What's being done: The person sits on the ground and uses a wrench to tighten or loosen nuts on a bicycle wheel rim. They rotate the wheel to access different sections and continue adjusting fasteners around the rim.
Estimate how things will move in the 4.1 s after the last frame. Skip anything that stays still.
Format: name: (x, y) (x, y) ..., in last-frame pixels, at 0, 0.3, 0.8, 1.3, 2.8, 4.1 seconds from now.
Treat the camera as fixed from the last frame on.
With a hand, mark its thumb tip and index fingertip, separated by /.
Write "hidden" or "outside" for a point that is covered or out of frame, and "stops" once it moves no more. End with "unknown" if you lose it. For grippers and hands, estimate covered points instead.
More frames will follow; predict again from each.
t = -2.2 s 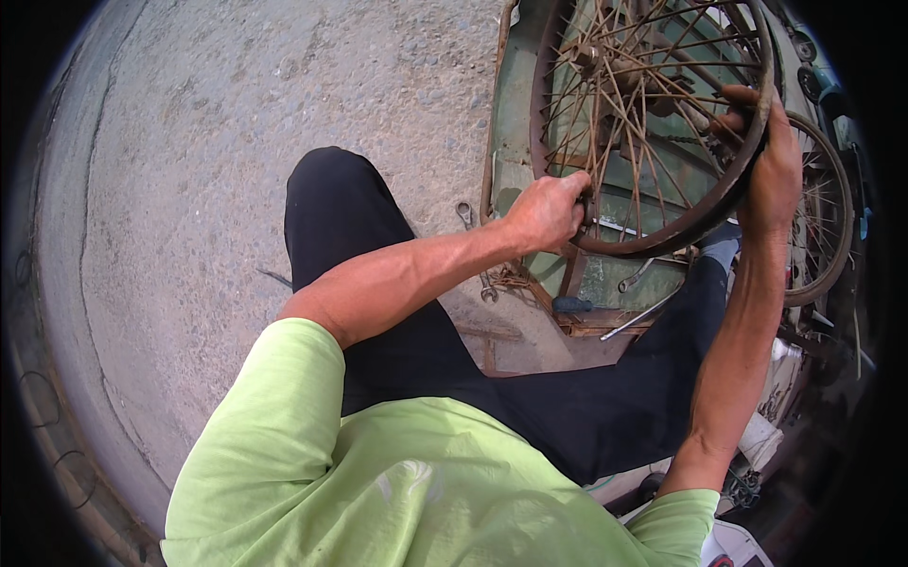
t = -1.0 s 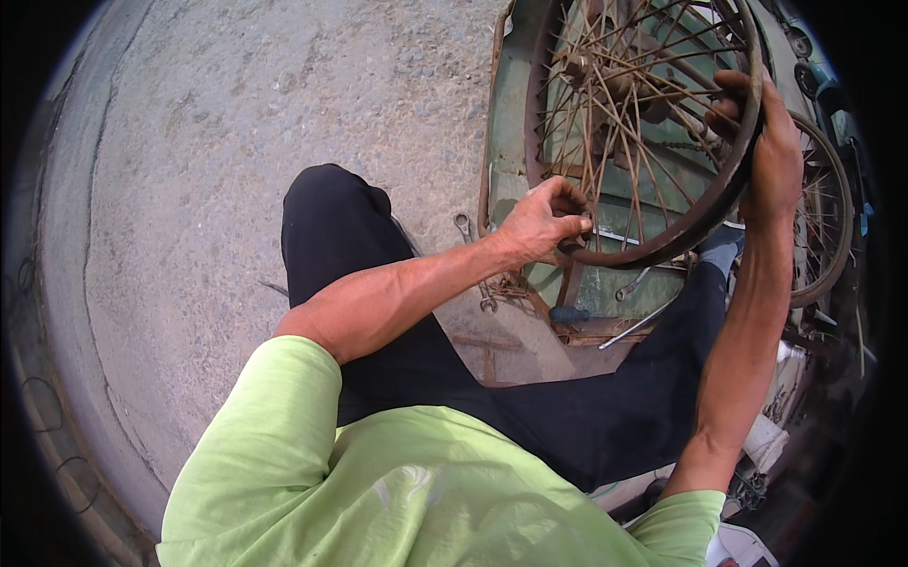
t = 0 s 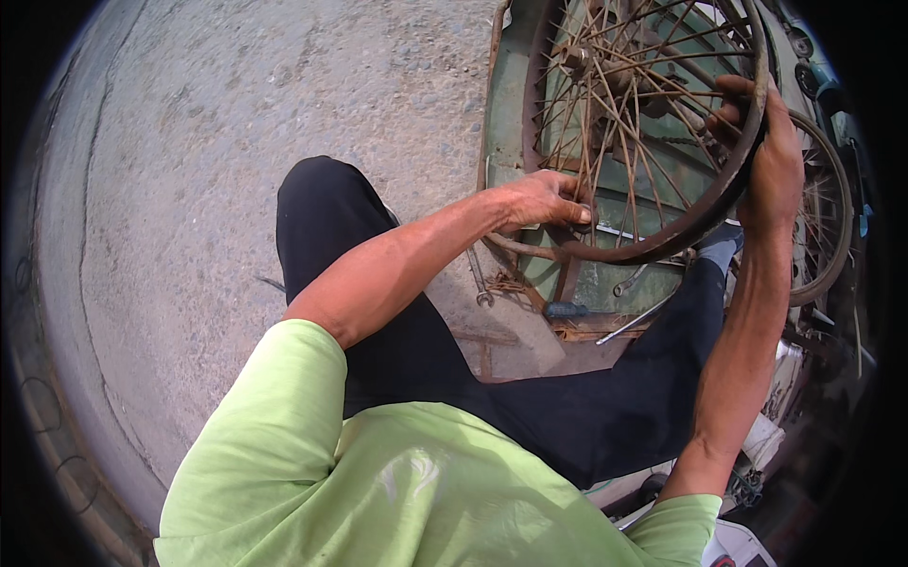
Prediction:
left hand: (596, 220)/(590, 215) (581, 227)/(566, 198) (576, 215)/(581, 191) (582, 225)/(577, 201) (586, 222)/(581, 204) (608, 228)/(597, 222)
right hand: (767, 88)/(721, 76) (763, 90)/(717, 83) (766, 94)/(720, 81) (767, 94)/(721, 81) (764, 91)/(718, 78) (765, 67)/(724, 55)

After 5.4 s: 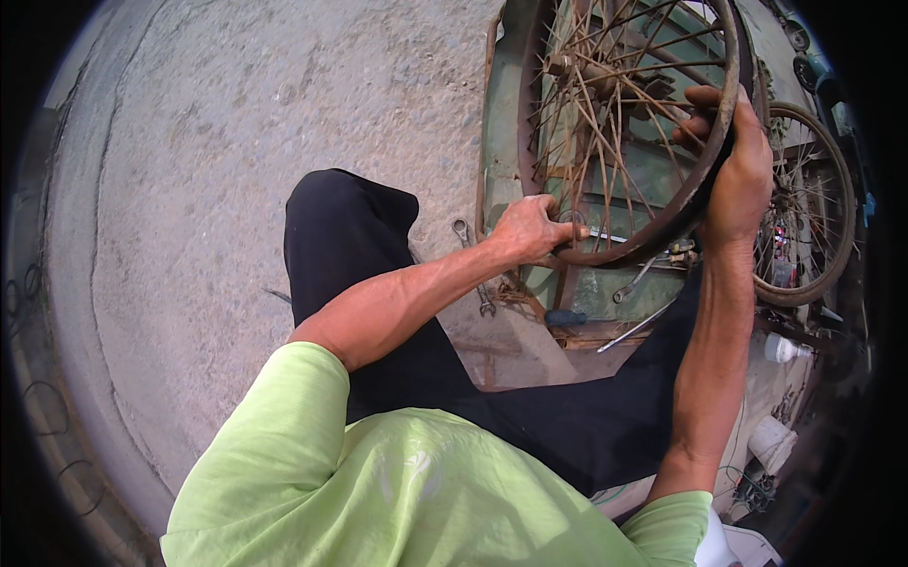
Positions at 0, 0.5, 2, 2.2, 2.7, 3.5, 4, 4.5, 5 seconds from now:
round metal spoke wrench: (572, 228) (568, 226) (576, 229) (578, 229) (564, 223) (565, 223) (565, 223) (567, 226) (559, 203)
left hand: (587, 234)/(542, 230) (584, 234)/(540, 229) (596, 230)/(571, 228) (592, 230)/(562, 221) (582, 227)/(542, 224) (580, 228)/(538, 226) (579, 225)/(538, 223) (583, 227)/(548, 223) (564, 202)/(554, 205)
right hand: (744, 96)/(688, 88) (734, 97)/(683, 99) (744, 76)/(693, 74) (748, 96)/(696, 93) (731, 119)/(678, 116) (736, 123)/(680, 117) (733, 142)/(681, 126) (739, 139)/(683, 125) (737, 123)/(682, 117)

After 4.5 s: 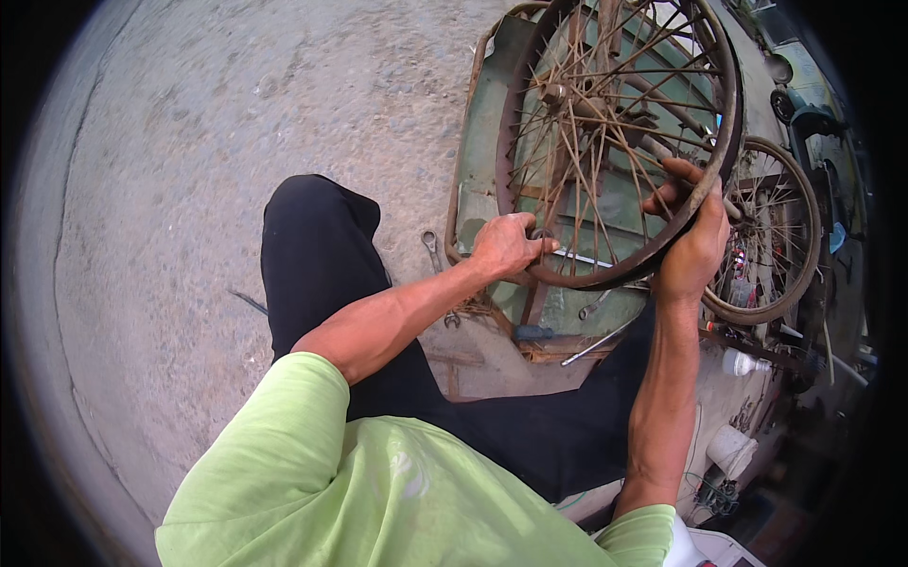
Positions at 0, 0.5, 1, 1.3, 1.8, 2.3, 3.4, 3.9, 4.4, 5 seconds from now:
round metal spoke wrench: (541, 244) (534, 222) (540, 239) (550, 239) (554, 241) (560, 247) (578, 250) (581, 250) (559, 250) (551, 249)
left hand: (556, 246)/(522, 240) (540, 221)/(528, 223) (531, 238)/(546, 226) (543, 241)/(559, 232) (548, 243)/(561, 237) (562, 251)/(563, 254) (579, 251)/(589, 250) (591, 252)/(586, 259) (578, 262)/(559, 244) (557, 258)/(548, 236)
right hand: (718, 181)/(666, 163) (718, 167)/(666, 155) (715, 195)/(665, 169) (712, 197)/(663, 171) (713, 192)/(664, 170) (719, 184)/(666, 161) (729, 148)/(676, 135) (732, 136)/(682, 127) (706, 189)/(659, 172) (695, 205)/(651, 183)

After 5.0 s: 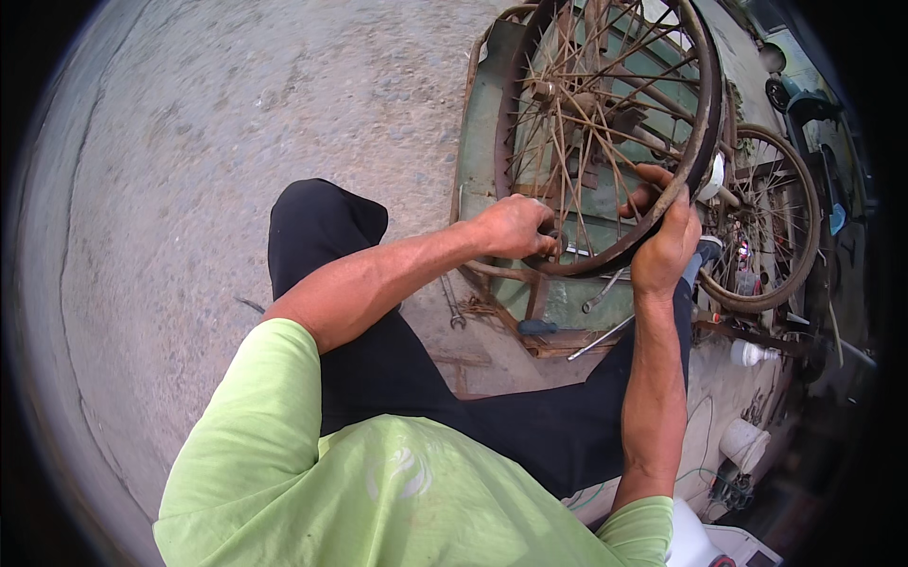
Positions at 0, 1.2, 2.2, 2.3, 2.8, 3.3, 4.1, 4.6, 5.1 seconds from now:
round metal spoke wrench: (549, 244) (546, 239) (551, 243) (551, 242) (546, 245) (536, 219) (547, 240) (553, 242) (553, 247)
left hand: (555, 253)/(546, 232) (539, 233)/(547, 225) (561, 248)/(546, 237) (560, 248)/(544, 236) (546, 249)/(537, 231) (531, 218)/(535, 209) (547, 243)/(531, 232) (552, 241)/(540, 233) (562, 246)/(532, 232)
right hand: (683, 187)/(640, 170) (689, 183)/(644, 164) (674, 179)/(635, 170) (673, 183)/(635, 173) (672, 190)/(632, 176) (656, 223)/(623, 198) (637, 238)/(612, 211) stops

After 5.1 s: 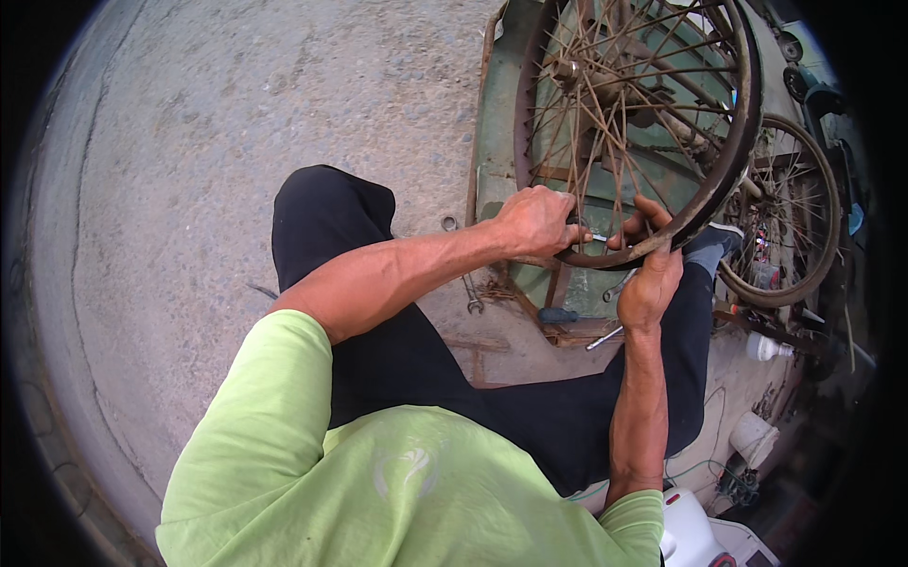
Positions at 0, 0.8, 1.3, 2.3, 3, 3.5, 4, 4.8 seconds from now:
left hand: (587, 234)/(556, 218) (589, 237)/(560, 221) (568, 234)/(557, 225) (576, 238)/(561, 227) (567, 238)/(562, 225) (565, 242)/(557, 225) (561, 231)/(548, 219) (570, 213)/(574, 204)
right hand: (667, 233)/(636, 201) (661, 240)/(634, 206) (622, 182)/(592, 181) (611, 169)/(567, 175) (584, 213)/(569, 221) (579, 212)/(569, 211) (608, 218)/(605, 223) (611, 218)/(596, 212)

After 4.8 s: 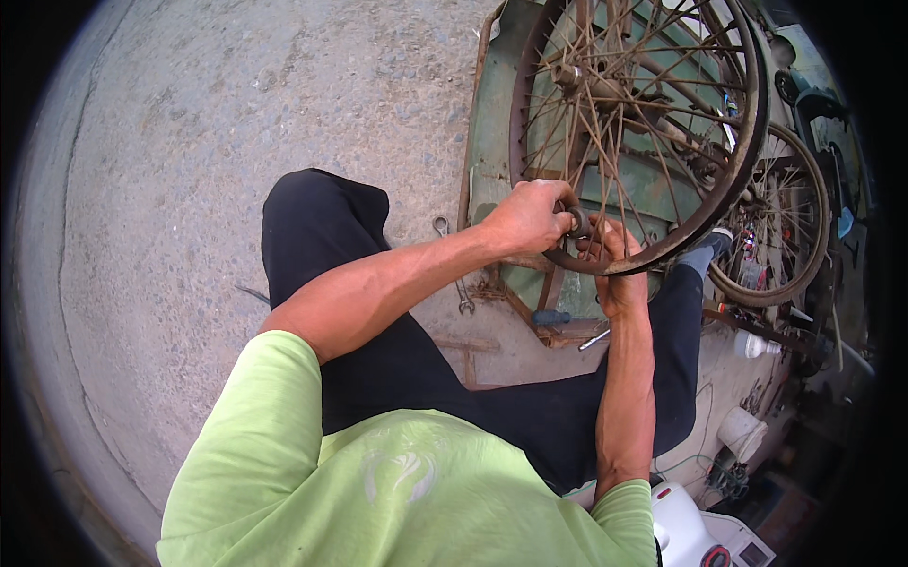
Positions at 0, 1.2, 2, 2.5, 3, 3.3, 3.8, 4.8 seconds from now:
round metal spoke wrench: (576, 223) (592, 236) (606, 242) (597, 241) (588, 241) (580, 238) (564, 232) (584, 237)
left hand: (566, 218)/(570, 208) (596, 234)/(593, 234) (611, 238)/(613, 241) (609, 243)/(599, 235) (597, 246)/(580, 228) (589, 245)/(574, 225) (564, 234)/(556, 219) (582, 239)/(570, 235)
right hand: (607, 222)/(591, 216) (721, 231)/(683, 196) (730, 220)/(695, 188) (716, 228)/(682, 194) (694, 245)/(663, 208) (682, 257)/(655, 220) (659, 265)/(638, 234) (650, 270)/(633, 241)

